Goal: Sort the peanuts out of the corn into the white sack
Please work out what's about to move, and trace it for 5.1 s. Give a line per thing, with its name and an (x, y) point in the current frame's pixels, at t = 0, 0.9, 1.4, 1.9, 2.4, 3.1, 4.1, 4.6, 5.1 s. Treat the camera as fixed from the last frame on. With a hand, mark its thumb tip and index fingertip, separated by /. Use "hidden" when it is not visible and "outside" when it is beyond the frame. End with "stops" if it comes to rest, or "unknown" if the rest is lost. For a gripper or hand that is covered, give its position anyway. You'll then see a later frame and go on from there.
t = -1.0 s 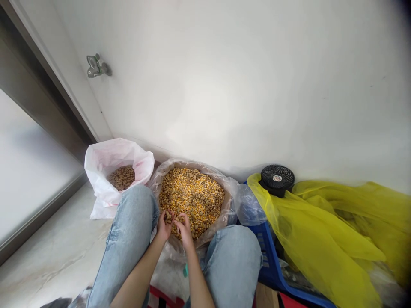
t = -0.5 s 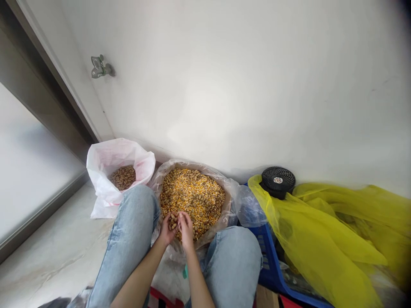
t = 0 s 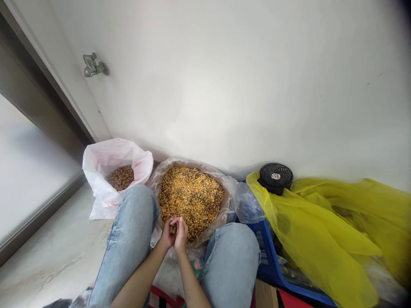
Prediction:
right hand: (181, 219)/(172, 226) (189, 235)/(190, 223) (182, 242)/(181, 231) (190, 211)/(188, 206) unknown

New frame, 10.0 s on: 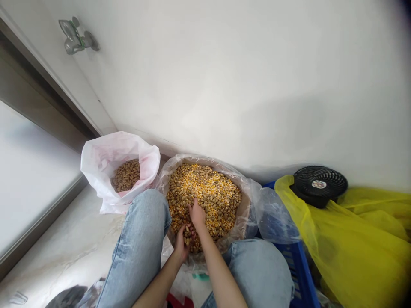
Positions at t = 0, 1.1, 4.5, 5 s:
right hand: (189, 204)/(193, 200) (206, 199)/(204, 208) (204, 210)/(203, 208) (205, 206)/(200, 207)

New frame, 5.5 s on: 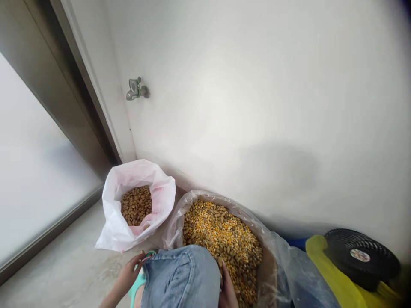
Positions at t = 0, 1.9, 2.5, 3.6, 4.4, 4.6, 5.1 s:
left hand: (144, 261)/(148, 256) (169, 304)/(170, 293) (233, 282)/(231, 277) (198, 303)/(197, 294) (187, 285)/(190, 283) stops
right hand: (222, 264)/(215, 264) (273, 294)/(271, 287) outside outside/(202, 296) (211, 296)/(204, 290) outside (203, 296)/(196, 286)

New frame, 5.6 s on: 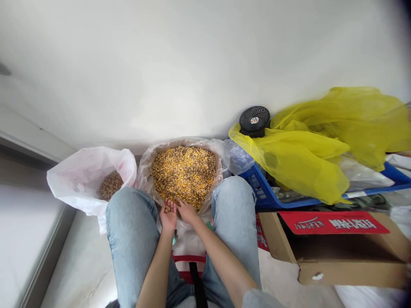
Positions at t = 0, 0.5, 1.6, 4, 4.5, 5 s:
handful of peanuts in shells: (168, 208) (169, 209) (169, 208) (197, 151) (206, 149) (223, 142)
right hand: (179, 210)/(172, 206) (180, 209)/(176, 207) (173, 211)/(169, 207) (195, 144)/(195, 144) (205, 142)/(204, 143) (225, 136)/(225, 135)

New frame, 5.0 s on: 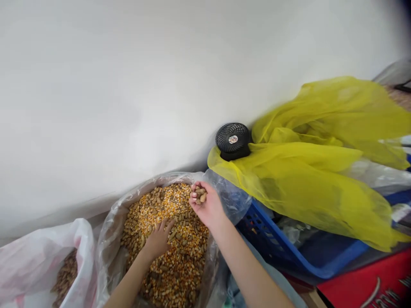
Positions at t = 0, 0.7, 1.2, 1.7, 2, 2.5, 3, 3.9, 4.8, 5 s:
handful of peanuts in shells: (200, 195) (190, 193) (189, 193) (184, 194) (186, 193) (184, 193) (184, 194) stops
small handful of peanuts in shells: hidden hidden hidden (175, 224) (169, 213) (164, 208) (162, 208) (164, 205) (160, 205) (159, 205)
left hand: (168, 246)/(174, 220) (174, 238)/(180, 224) unknown
right hand: (200, 183)/(199, 183) (190, 181)/(189, 183) (189, 182)/(188, 183) (185, 183)/(184, 183) (186, 182)/(185, 183) (185, 183)/(183, 183) (184, 183)/(182, 183) stops

